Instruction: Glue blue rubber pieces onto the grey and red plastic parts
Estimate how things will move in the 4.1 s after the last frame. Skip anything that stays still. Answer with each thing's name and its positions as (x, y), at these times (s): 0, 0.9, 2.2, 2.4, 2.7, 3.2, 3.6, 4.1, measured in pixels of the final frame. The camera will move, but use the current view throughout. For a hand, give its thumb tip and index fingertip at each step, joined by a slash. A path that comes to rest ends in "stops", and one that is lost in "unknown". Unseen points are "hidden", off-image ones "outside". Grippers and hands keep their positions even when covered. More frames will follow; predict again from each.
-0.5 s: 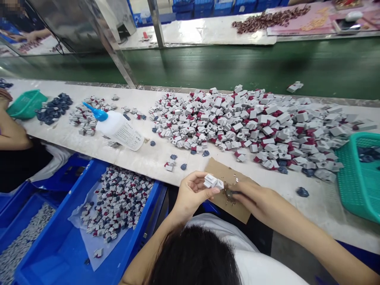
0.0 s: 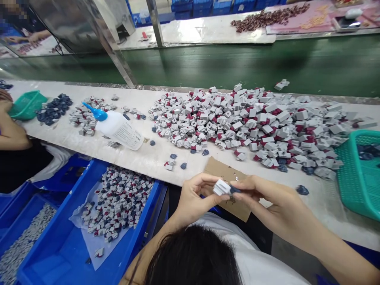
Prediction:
grey and red plastic part: (282, 84) (282, 84) (248, 73) (223, 96) (198, 173) (215, 182) (219, 186) (215, 184)
blue rubber piece: hidden hidden (244, 186) (240, 188) (232, 192) (234, 183) (232, 189) (230, 189)
left hand: (232, 198)/(220, 183) (182, 150)/(176, 146) (253, 71)/(252, 69) (223, 95)/(223, 97) (196, 170)/(200, 167) (224, 192)/(215, 178) (232, 201)/(216, 185) (233, 194)/(222, 187)
right hand: (237, 193)/(229, 191) (370, 154)/(371, 157) (250, 187)/(243, 189) unknown

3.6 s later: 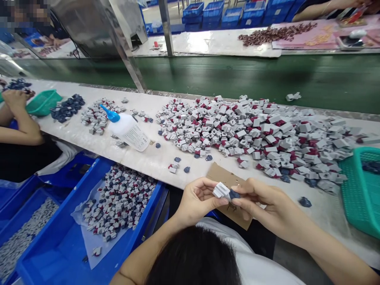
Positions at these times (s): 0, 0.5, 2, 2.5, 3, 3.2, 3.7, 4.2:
grey and red plastic part: (293, 97) (293, 97) (293, 97) (268, 70) (290, 43) (296, 99) (207, 183) (212, 189)
blue rubber piece: hidden hidden hidden hidden hidden (283, 193) (246, 189) (236, 198)
left hand: (235, 206)/(220, 190) (236, 199)/(224, 192) (179, 134)/(175, 136) (257, 82)/(249, 82) (251, 73)/(248, 68) (237, 120)/(230, 114) (211, 186)/(205, 179) (217, 193)/(213, 186)
right hand: (234, 197)/(239, 202) (242, 173)/(237, 181) (357, 201)/(348, 198) unknown

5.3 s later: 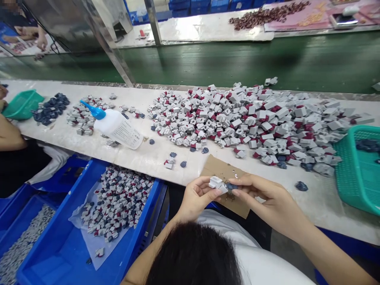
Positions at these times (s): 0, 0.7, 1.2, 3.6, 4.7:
grey and red plastic part: (217, 184) (224, 192) (226, 186) hidden hidden
blue rubber piece: (232, 187) (234, 191) (238, 191) hidden hidden
grey and red plastic part: (271, 81) (271, 81) (271, 81) (206, 69) (216, 171)
blue rubber piece: hidden hidden hidden (331, 185) (241, 172)
left hand: (224, 191)/(218, 180) (233, 203)/(221, 191) (232, 186)/(230, 188) (213, 66)/(209, 65) (223, 175)/(211, 172)
right hand: (235, 191)/(227, 185) (231, 194)/(232, 196) (215, 146)/(206, 164) (321, 186)/(320, 182) (244, 175)/(237, 172)

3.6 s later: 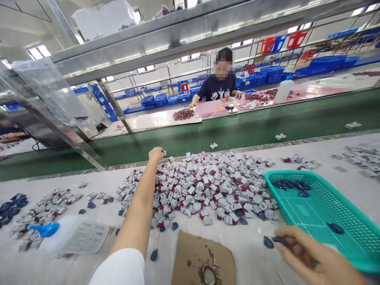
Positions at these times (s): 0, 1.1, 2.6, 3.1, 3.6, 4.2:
grey and red plastic part: (163, 152) (164, 273) hidden hidden hidden hidden
blue rubber piece: (280, 241) (196, 260) hidden hidden hidden hidden
grey and red plastic part: (214, 146) (214, 146) (214, 146) (214, 146) (166, 153) (172, 243)
blue rubber piece: hidden hidden hidden hidden (266, 218) (208, 272)
left hand: (168, 149)/(166, 148) (175, 276)/(172, 269) unknown
right hand: (274, 244)/(273, 238) (198, 264)/(195, 260) (326, 213)/(336, 218) unknown

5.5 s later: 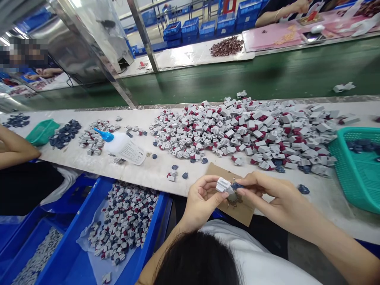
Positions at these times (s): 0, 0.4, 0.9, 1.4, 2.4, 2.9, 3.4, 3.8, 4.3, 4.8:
grey and red plastic part: (224, 186) (226, 187) (224, 192) (242, 190) hidden hidden hidden hidden hidden hidden
blue rubber piece: (236, 186) (236, 189) (237, 198) (247, 199) hidden hidden hidden hidden hidden hidden
grey and red plastic part: (242, 94) (242, 94) (242, 94) (242, 94) (242, 94) (242, 94) (221, 54) (177, 152) (203, 187) (214, 190)
blue rubber piece: hidden hidden hidden hidden hidden hidden (275, 187) (233, 194) (231, 193) (226, 187)
left hand: (230, 193)/(222, 182) (233, 193)/(223, 184) (230, 189)/(227, 194) (236, 179)/(242, 188) unknown
right hand: (239, 190)/(235, 190) (237, 191)/(239, 196) (248, 161)/(229, 168) (242, 140)/(224, 172) outside unknown

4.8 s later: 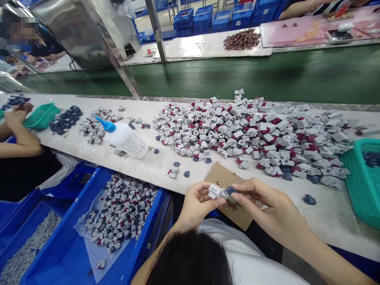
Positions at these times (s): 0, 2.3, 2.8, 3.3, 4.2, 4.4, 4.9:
grey and red plastic part: (239, 93) (239, 93) (194, 81) (182, 78) (207, 185) (210, 184) (214, 186)
blue rubber piece: hidden hidden hidden outside (238, 197) (233, 198) (238, 185)
left hand: (229, 200)/(219, 191) (171, 112)/(167, 112) (199, 87)/(195, 85) (184, 91)/(182, 93) (213, 189)/(210, 179) (216, 189)/(213, 180) (221, 193)/(215, 182)

